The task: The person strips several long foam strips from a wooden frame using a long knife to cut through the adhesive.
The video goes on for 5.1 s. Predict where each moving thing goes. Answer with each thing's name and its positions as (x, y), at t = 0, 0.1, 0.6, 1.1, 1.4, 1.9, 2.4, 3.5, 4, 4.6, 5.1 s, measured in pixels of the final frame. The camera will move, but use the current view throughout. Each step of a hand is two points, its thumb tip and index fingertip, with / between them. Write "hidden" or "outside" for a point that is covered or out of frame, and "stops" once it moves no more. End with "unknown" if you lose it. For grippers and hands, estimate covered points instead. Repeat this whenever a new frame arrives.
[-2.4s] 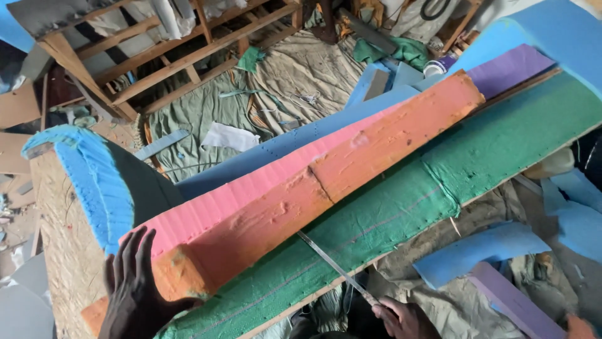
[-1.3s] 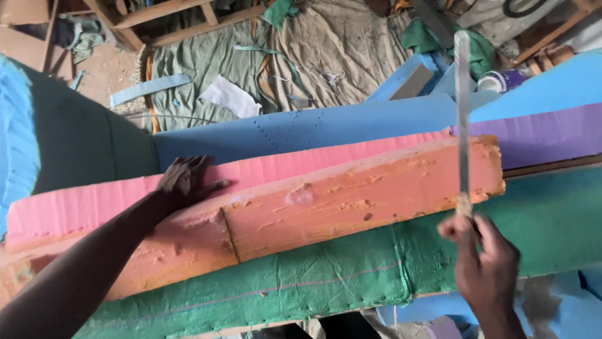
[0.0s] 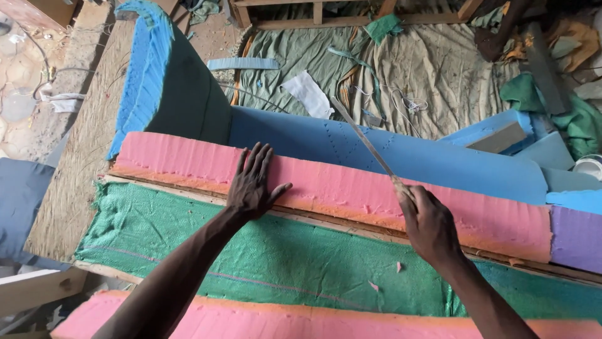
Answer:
long knife: (369, 148) (365, 141) (366, 141) (366, 145) (366, 144) (360, 131) (448, 212) outside (477, 278) outside (485, 292)
thick pink-orange foam strip: (254, 325) (254, 325) (254, 325) (254, 325) (254, 325) (254, 325) (254, 325) (173, 232) (127, 206) (168, 226) (170, 241)
left hand: (292, 185)/(271, 150) (293, 185)/(272, 151) (290, 183)/(271, 149) (291, 186)/(271, 150) (290, 185)/(270, 150) (285, 185)/(270, 153) (299, 233)/(291, 204) (72, 312)/(99, 240) (30, 283)/(64, 250) (174, 300)/(157, 235) (188, 302)/(177, 259)
right hand: (402, 197)/(405, 198) (390, 181)/(395, 181) (386, 183)/(388, 171) (382, 172)/(384, 175) (383, 177)/(385, 171) (379, 174)/(385, 174) (442, 290)/(424, 286) outside outside outside outside

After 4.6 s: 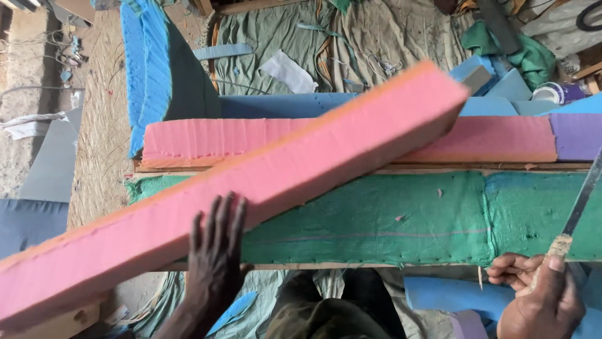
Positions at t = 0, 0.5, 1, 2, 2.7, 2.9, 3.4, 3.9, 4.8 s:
long knife: (578, 209) (543, 175) (543, 176) (567, 183) outside outside outside outside (534, 164)
thick pink-orange foam strip: (226, 202) (230, 217) (231, 215) (260, 237) (332, 233) (343, 228) (437, 209) (551, 277) (551, 277)
left hand: (253, 267)/(238, 201) (266, 267)/(254, 224) (235, 240)/(232, 191) (269, 258)/(283, 206) (378, 275)/(384, 205) (379, 265)/(386, 200) (582, 273)/outside (564, 265)/(552, 260) (438, 141)/(424, 118)
right hand: (553, 259)/(524, 265) (522, 251)/(494, 258) (526, 252)/(496, 260) (542, 255)/(508, 264) outside/(555, 309) (590, 302)/(551, 297) outside (573, 296)/(551, 289) (484, 167)/(468, 166)

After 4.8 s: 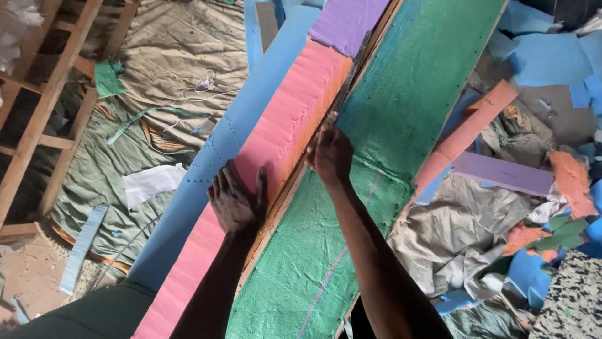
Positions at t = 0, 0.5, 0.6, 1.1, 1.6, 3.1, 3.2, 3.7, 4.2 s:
long knife: (346, 87) (330, 115) (335, 104) (329, 113) (321, 134) (318, 134) (318, 135) (322, 125) (319, 123)
right hand: (323, 130)/(314, 143) (306, 153)/(292, 178) (310, 147)/(298, 170) (308, 157)/(300, 170) (308, 170)/(298, 180) (310, 171)/(298, 184) (312, 165)/(300, 178) (314, 159)/(305, 174) (313, 160)/(306, 172)

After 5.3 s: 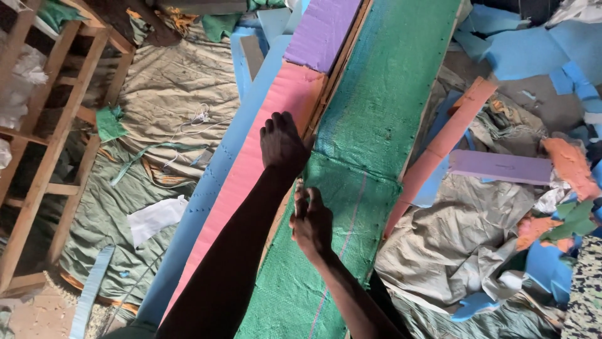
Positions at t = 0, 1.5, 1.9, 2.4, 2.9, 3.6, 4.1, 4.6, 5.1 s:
long knife: (300, 179) (298, 152) (297, 165) (295, 181) (293, 184) (276, 146) (271, 152) (271, 175) (279, 218)
thin pink foam layer: (240, 184) (264, 186) (262, 193) (253, 199) (247, 199) (238, 214) (234, 217) (230, 229) (226, 236)
left hand: (314, 132)/(289, 124) (287, 109)/(281, 113) (283, 109)/(277, 113) (270, 108)/(263, 112) (262, 106)/(254, 112) (242, 115)/(235, 119) (230, 114)/(222, 119) (217, 112)/(212, 124) (209, 112)/(207, 120)
right hand: (296, 189)/(292, 201) (293, 181)/(297, 188) (297, 191)/(300, 190) (297, 228)/(303, 218) (298, 231)/(302, 220) (296, 211)/(298, 193) (296, 222)/(297, 200) (291, 213)/(292, 217) (295, 251)/(292, 249)

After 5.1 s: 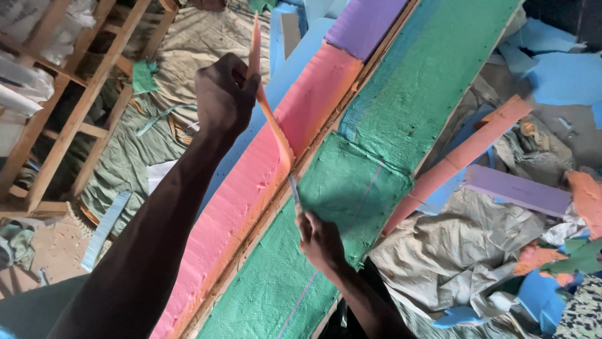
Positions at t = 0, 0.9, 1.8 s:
thin pink foam layer: (247, 188) (241, 191) (258, 203)
left hand: (253, 72)/(250, 79) (286, 164)/(279, 163) (274, 164)/(263, 174)
right hand: (302, 220)/(299, 219) (301, 222)/(299, 220) (289, 239)/(292, 227)

